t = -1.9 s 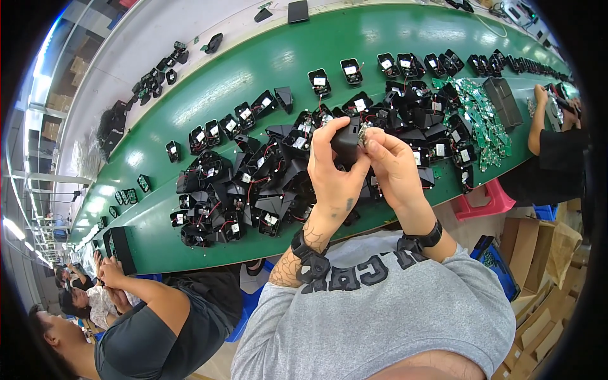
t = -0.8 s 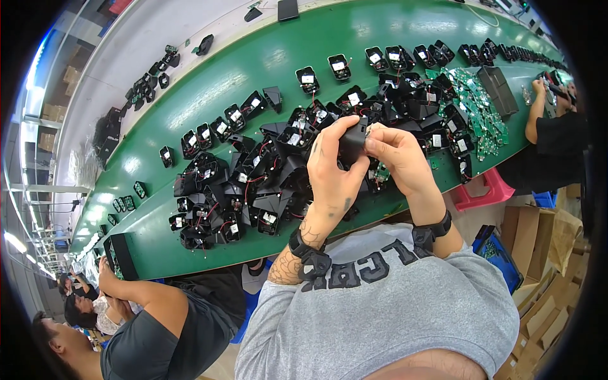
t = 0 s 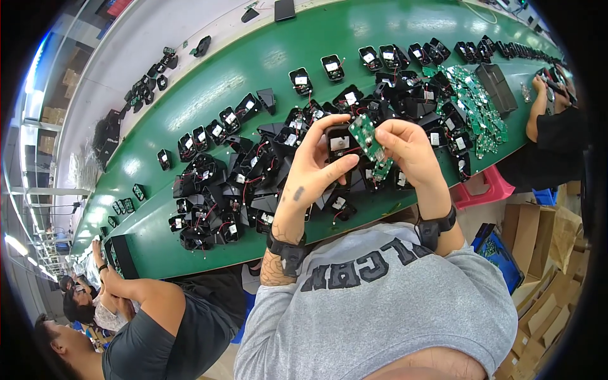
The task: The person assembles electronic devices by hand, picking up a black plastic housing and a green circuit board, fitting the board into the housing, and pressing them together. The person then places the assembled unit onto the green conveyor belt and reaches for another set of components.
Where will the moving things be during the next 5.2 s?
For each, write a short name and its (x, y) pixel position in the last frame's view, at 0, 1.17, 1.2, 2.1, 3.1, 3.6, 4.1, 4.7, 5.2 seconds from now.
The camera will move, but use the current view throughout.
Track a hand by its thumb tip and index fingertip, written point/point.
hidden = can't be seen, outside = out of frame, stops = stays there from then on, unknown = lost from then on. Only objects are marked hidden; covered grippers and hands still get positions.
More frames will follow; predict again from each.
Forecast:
black plastic housing: (341, 142) (343, 144) (343, 144) (350, 147) (116, 177) (130, 176) (145, 174) stops
green circuit board: (367, 138) (349, 144) (349, 145) (352, 152) (115, 176) (129, 175) (144, 174) stops
left hand: (358, 157)/(346, 118) (364, 165)/(335, 122) (365, 165)/(335, 121) (357, 165)/(337, 112) (143, 163)/(129, 158) (130, 157)/(120, 155) (129, 172)/(118, 165) (118, 135)/(116, 127) (159, 153)/(153, 157)
right hand: (376, 133)/(373, 139) (363, 150)/(366, 142) (363, 150)/(366, 141) (360, 153)/(351, 126) (440, 111)/(428, 100) (538, 150)/(530, 142) (561, 155)/(554, 144) (495, 153)/(492, 151) (501, 141)/(499, 143)

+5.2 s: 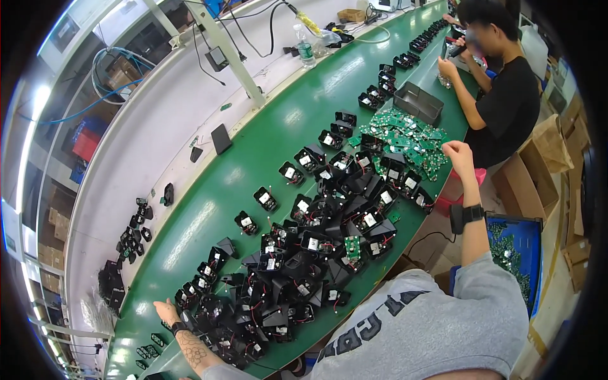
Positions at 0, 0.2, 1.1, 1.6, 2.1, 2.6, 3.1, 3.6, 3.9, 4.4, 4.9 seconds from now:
black plastic housing: (169, 313) (168, 313) (219, 289) (297, 273) (311, 269) (313, 267) (310, 268) (308, 266) (310, 263) (312, 269) (314, 267)
green circuit board: hidden hidden hidden (376, 218) (326, 270) (315, 267) (312, 266) (309, 264) (310, 257) (316, 256) (319, 257)
left hand: (167, 300)/(162, 304) (169, 308)/(160, 308) (193, 296)/(197, 274) (301, 281)/(276, 259) (315, 277)/(296, 255) (325, 277)/(294, 251) (323, 277)/(291, 253) (318, 272)/(288, 251) (320, 268)/(289, 252) (319, 266)/(299, 257) (320, 267)/(303, 256)
right hand: (444, 146)/(444, 147) (429, 130)/(431, 130) (422, 116)/(426, 115) (380, 201)/(371, 194) (326, 260)/(316, 249) (320, 255)/(307, 249) (344, 252)/(340, 250) (330, 272)/(318, 263) (323, 253)/(315, 247) (325, 257)/(321, 260) (324, 259)/(322, 264)

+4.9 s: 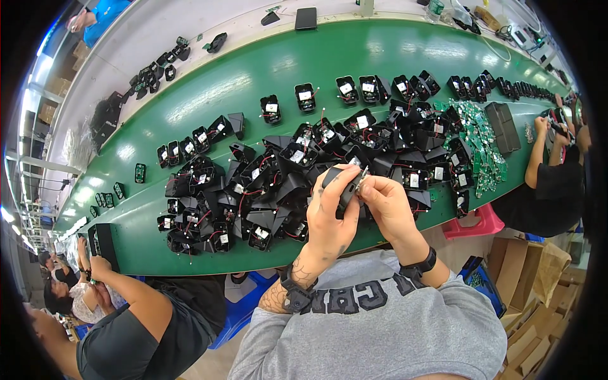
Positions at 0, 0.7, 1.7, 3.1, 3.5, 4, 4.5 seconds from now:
black plastic housing: (340, 188) (344, 189) (343, 186) (346, 198) stops
green circuit board: (361, 180) (360, 182) (355, 194) (348, 198) (348, 199) stops
left hand: (355, 192)/(353, 169) (354, 196)/(352, 170) (351, 194)/(349, 161) (355, 213)/(344, 161) (358, 209)/(339, 158) (361, 210)/(341, 159) (366, 213)/(348, 165)
right hand: (363, 186)/(356, 190) (361, 190)/(360, 193) (364, 187)/(369, 177) (358, 201)/(347, 171) (357, 196)/(350, 179) (356, 193)/(351, 182) (360, 187)/(357, 179)

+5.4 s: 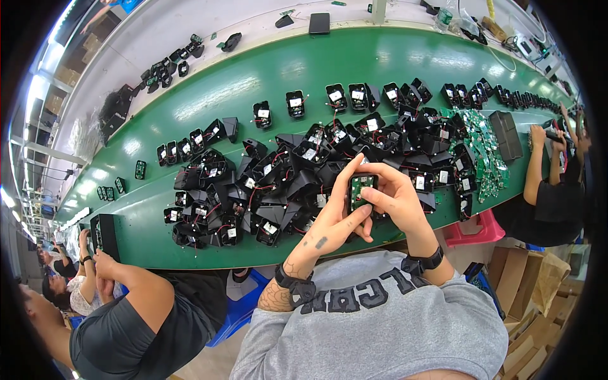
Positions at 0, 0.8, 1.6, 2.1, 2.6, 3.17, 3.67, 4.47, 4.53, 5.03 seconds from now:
black plastic housing: (362, 193) (356, 187) (148, 170) (137, 172) stops
green circuit board: (361, 192) (356, 186) (148, 168) (136, 172) stops
black plastic housing: (161, 154) (161, 154) (161, 154) (160, 157) (136, 158) (304, 175) (348, 171) (361, 158) (365, 149) (349, 163)
green circuit board: hidden hidden hidden hidden hidden hidden hidden (476, 147) (450, 171) (375, 179)
left hand: (370, 208)/(353, 157) (360, 197)/(361, 165) (150, 172)/(141, 165) (161, 144)/(160, 148) (143, 150)/(146, 149) (312, 179)/(308, 170) (323, 173)/(322, 153) (347, 173)/(331, 141) (357, 172)/(340, 139) (358, 180)/(340, 143)
right hand: (366, 192)/(358, 168) (359, 186)/(356, 165) (527, 194)/(526, 182) (516, 182)/(515, 175) (507, 167)/(505, 159) (334, 209)/(334, 201) (402, 167)/(403, 165) (484, 147)/(481, 142) (458, 171)/(454, 164) (386, 181)/(380, 174)

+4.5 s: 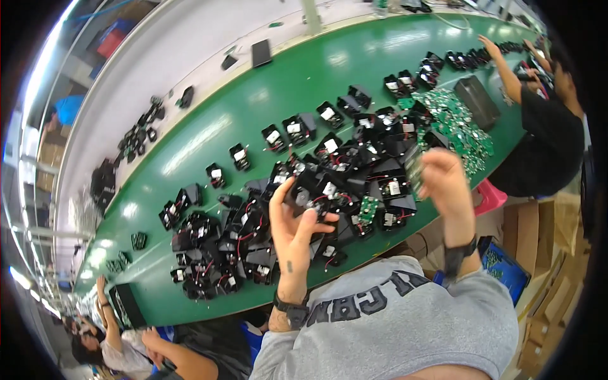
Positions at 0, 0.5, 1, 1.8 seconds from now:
black plastic housing: (304, 195) (296, 210) (319, 206) (315, 209)
green circuit board: (414, 171) (338, 206) (338, 210) (329, 207)
left hand: (314, 209)/(292, 180) (317, 216)/(292, 185) (324, 219)/(317, 187) (341, 221)/(314, 186)
right hand: (422, 169)/(417, 162) (349, 205)/(342, 199) (353, 200)/(342, 193) (344, 225)/(337, 216)

